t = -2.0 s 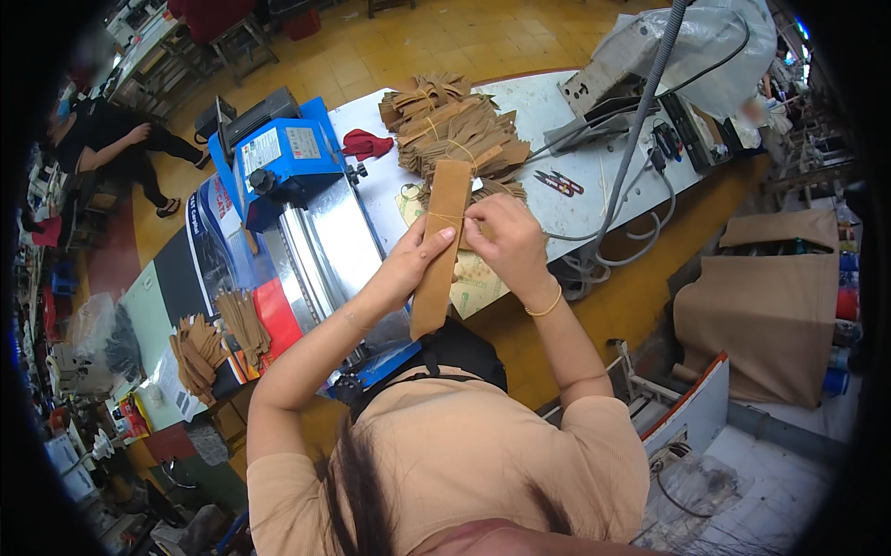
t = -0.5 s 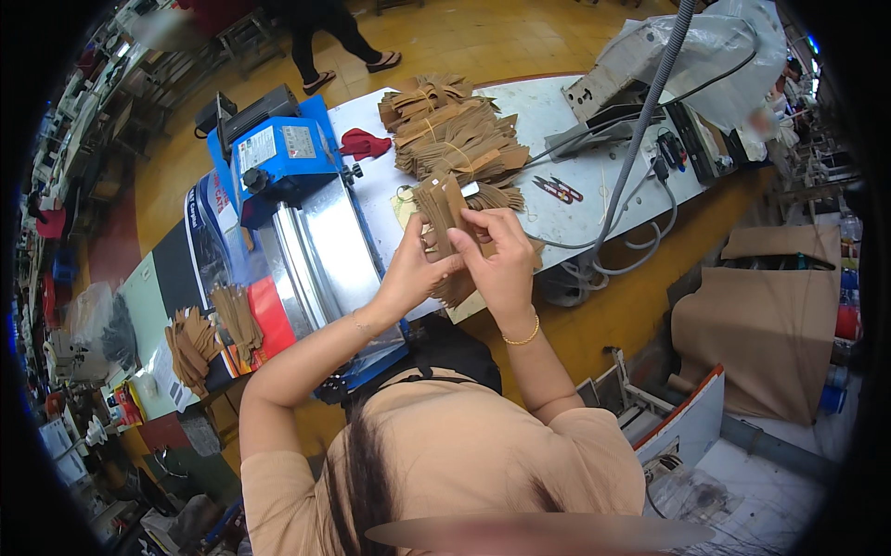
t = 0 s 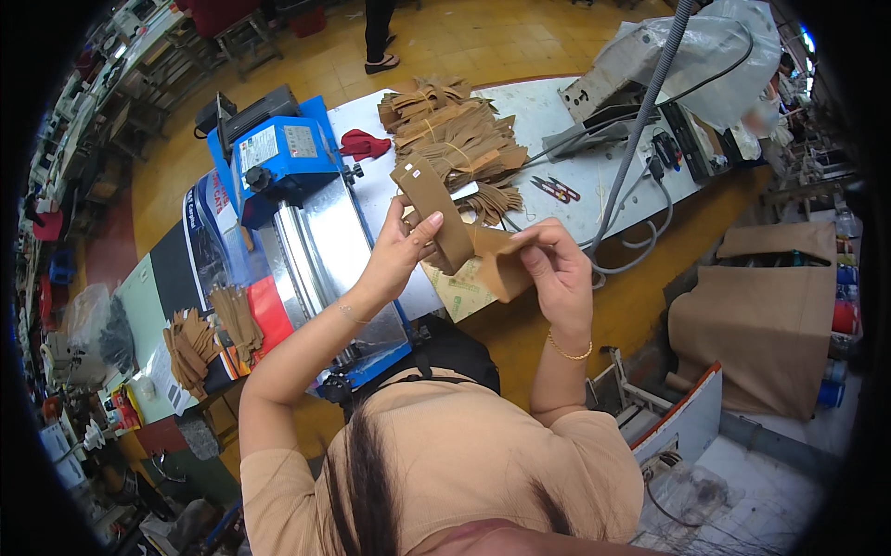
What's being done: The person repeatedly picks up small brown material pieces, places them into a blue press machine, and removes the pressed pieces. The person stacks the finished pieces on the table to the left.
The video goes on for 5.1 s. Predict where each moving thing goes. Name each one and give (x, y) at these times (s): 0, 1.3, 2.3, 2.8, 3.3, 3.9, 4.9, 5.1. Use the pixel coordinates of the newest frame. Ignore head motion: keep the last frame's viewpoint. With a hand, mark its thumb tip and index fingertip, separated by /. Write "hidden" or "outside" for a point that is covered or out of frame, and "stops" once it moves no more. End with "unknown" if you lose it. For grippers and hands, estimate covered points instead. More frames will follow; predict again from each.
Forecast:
tan banded bundle of strips: (498, 260) (485, 242) stops
small stack of brown strips: (434, 215) (443, 272) (429, 275) stops
brown material strip: hidden hidden (417, 260) (361, 284) (346, 290) (315, 307) (238, 320) (243, 319)
left hand: (437, 214)/(427, 196) (421, 248)/(399, 208) (286, 297)/(286, 288) (304, 305)/(313, 302) (303, 298)/(315, 302) (271, 322)/(271, 321) (210, 334)/(210, 333) (211, 337)/(210, 337)
right hand: (518, 245)/(516, 235) (459, 281)/(474, 266) (434, 256)/(427, 246) (378, 269)/(380, 265) (372, 274)/(375, 263) (462, 273)/(465, 261) (462, 272)/(462, 266) (454, 269)/(452, 262)

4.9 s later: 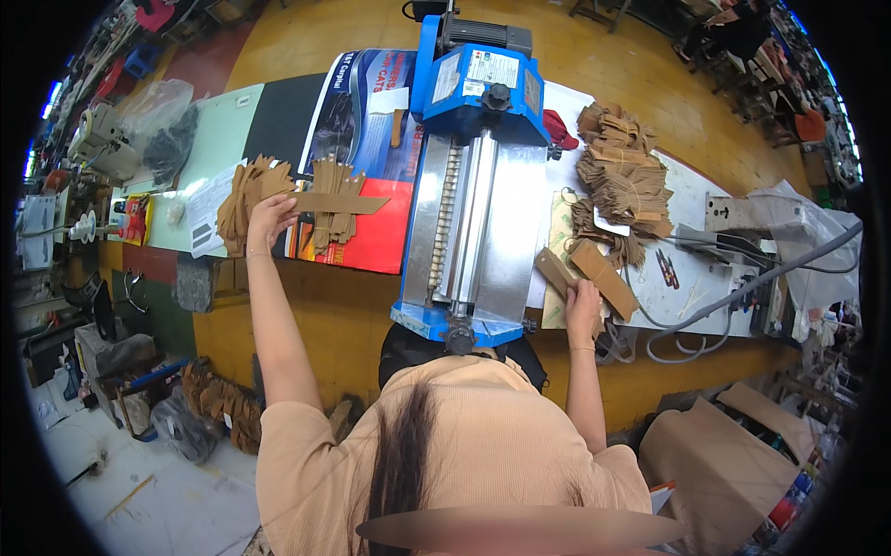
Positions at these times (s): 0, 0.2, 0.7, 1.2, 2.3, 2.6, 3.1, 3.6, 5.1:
brown material strip: hidden hidden (540, 266) (498, 252) (400, 238) (369, 218) (339, 209) stops
brown material strip: hidden hidden hidden hidden hidden (563, 266) (565, 264) (523, 256) (398, 233)
left hand: (293, 199)/(292, 197) (286, 201)/(283, 200) (385, 206)/(382, 199) (437, 217)/(442, 234) (346, 216)/(349, 213) (318, 202)/(319, 199) (289, 207)/(289, 204) (358, 199)/(356, 192) (352, 224)/(348, 215)
right hand: (571, 290)/(574, 285) (575, 285)/(576, 278) (546, 259)/(545, 254) (523, 250)/(525, 244) (571, 290)/(576, 286) (579, 278)/(578, 270) (576, 271)/(575, 262) (529, 250)/(529, 244) (567, 288)/(575, 276)

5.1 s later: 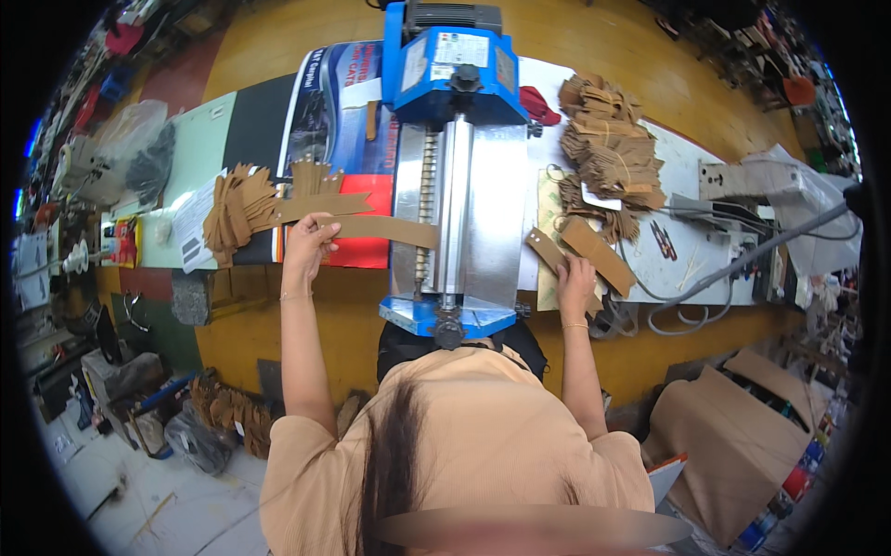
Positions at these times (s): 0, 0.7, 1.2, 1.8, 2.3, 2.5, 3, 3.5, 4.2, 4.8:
brown material strip: (380, 228) (323, 201) (323, 202) (323, 202) (323, 202) (323, 202) (323, 202) hidden hidden hidden
brown material strip: hidden (564, 254) (507, 242) (476, 240) (422, 235) (402, 235) (343, 222) (327, 200) stops
brown material strip: hidden hidden hidden hidden hidden hidden (558, 243) (556, 233) (524, 249) (487, 237)
left hand: (334, 223)/(330, 215) (271, 202)/(265, 197) (380, 208)/(383, 203) (411, 220)/(410, 219) (361, 224)/(359, 222) (341, 224)/(340, 223) (294, 214)/(292, 208) (282, 196)/(282, 190) (362, 207)/(363, 199) (419, 219)/(419, 225)
right hand: (561, 267)/(568, 255) (572, 262)/(576, 257) (509, 231)/(510, 225) (560, 255)/(564, 247) (557, 264)/(564, 256) (559, 265)/(564, 258) (572, 249)/(569, 242) (570, 239)/(567, 231) (527, 238)/(527, 235) (539, 239)/(542, 230)

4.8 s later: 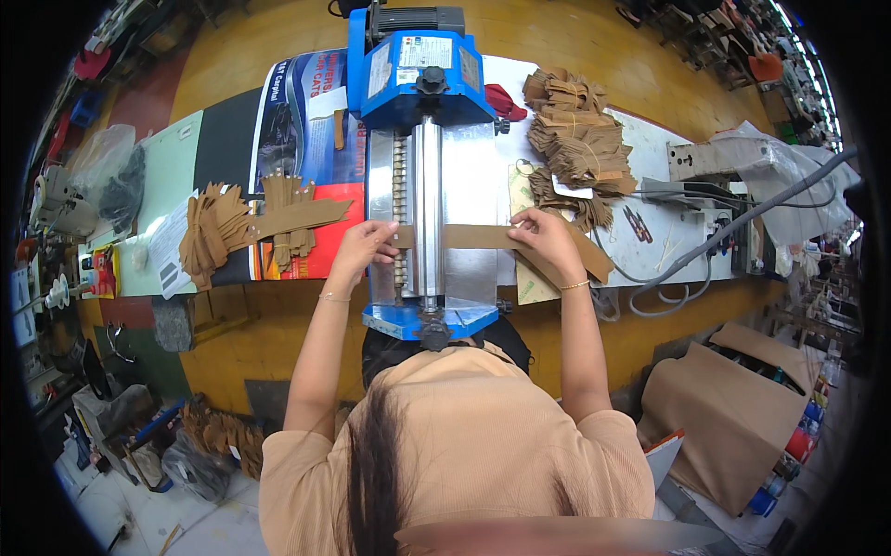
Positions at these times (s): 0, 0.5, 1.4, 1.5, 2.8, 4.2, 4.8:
brown material strip: (462, 236) (402, 237) (300, 214) (299, 215) (299, 215) hidden hidden
brown material strip: hidden hidden (536, 236) (535, 235) (462, 224) (348, 223) (302, 214)
left hand: (393, 224)/(393, 231) (343, 232)/(344, 229) (267, 208)/(267, 202) (270, 204)/(271, 198) (386, 209)/(392, 217) (288, 216)/(289, 213) (245, 232)/(242, 228)
right hand: (514, 234)/(516, 225) (535, 257)/(540, 247) (546, 235)/(544, 229) (545, 234)/(543, 228) (462, 216)/(462, 209) (544, 249)/(543, 242) (536, 237)/(536, 232)

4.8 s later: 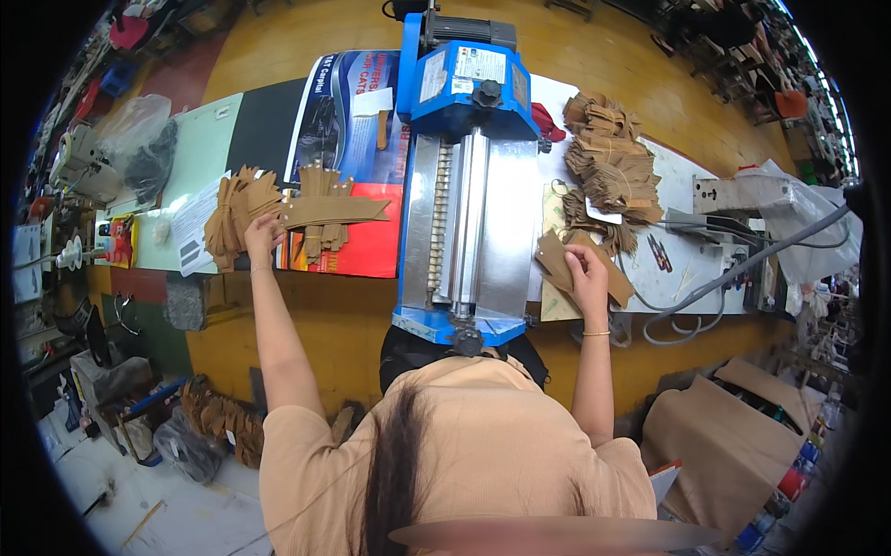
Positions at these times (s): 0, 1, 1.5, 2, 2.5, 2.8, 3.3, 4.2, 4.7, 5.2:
brown material strip: (564, 259) (496, 241) (440, 236) (391, 223) (335, 207) (334, 210) (331, 209) (331, 209) hidden hidden
brown material strip: hidden hidden hidden hidden (572, 262) (576, 255) (516, 241) (440, 227) (404, 221) (344, 201)
left hand: (275, 219)/(272, 215) (431, 224)/(430, 226) (381, 224)/(381, 223) (335, 209)/(337, 206) (287, 209)/(285, 208) (281, 213)/(277, 207) (389, 216)/(386, 209) (400, 221)/(399, 217) (349, 209)/(350, 207) (296, 191)/(296, 187)
right hand: (566, 257)/(566, 251) (546, 244)/(547, 237) (558, 274)/(564, 264) (566, 271)/(568, 268) (580, 266)/(580, 261) (585, 258)/(586, 254) (519, 232)/(517, 227) (560, 274)/(563, 267) (557, 275)/(563, 268) (546, 266)/(552, 258)

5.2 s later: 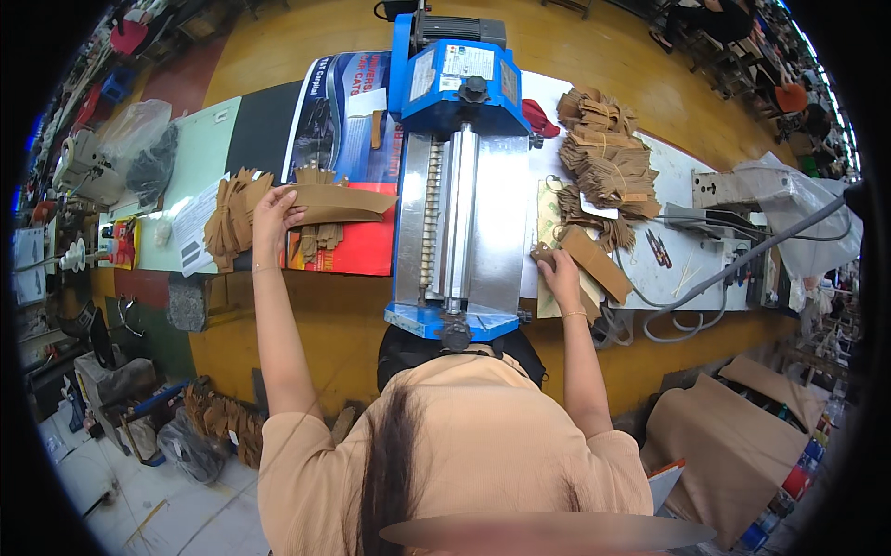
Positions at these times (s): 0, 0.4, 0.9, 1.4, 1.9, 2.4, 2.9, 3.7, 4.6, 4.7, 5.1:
brown material strip: hidden hidden (567, 272) (564, 267) (555, 267) (514, 247) (491, 243) (432, 240) (332, 209) stops
left hand: (292, 192)/(292, 187) (279, 211)/(261, 202) (514, 240)/(519, 217) (478, 224)/(478, 219) (292, 329)/(289, 326) (279, 323)/(257, 313) (394, 234)/(385, 215) (377, 230)/(379, 227) (289, 203)/(290, 201) (285, 207)/(286, 203) (276, 212)/(273, 207)
right hand: (542, 263)/(548, 255) (542, 256)/(542, 244) (561, 257)/(563, 249) (552, 251)/(553, 244) (544, 248)/(543, 242) (503, 237)/(505, 232) (479, 233)/(482, 228) (545, 250)/(549, 241) (553, 266)/(557, 255) stops

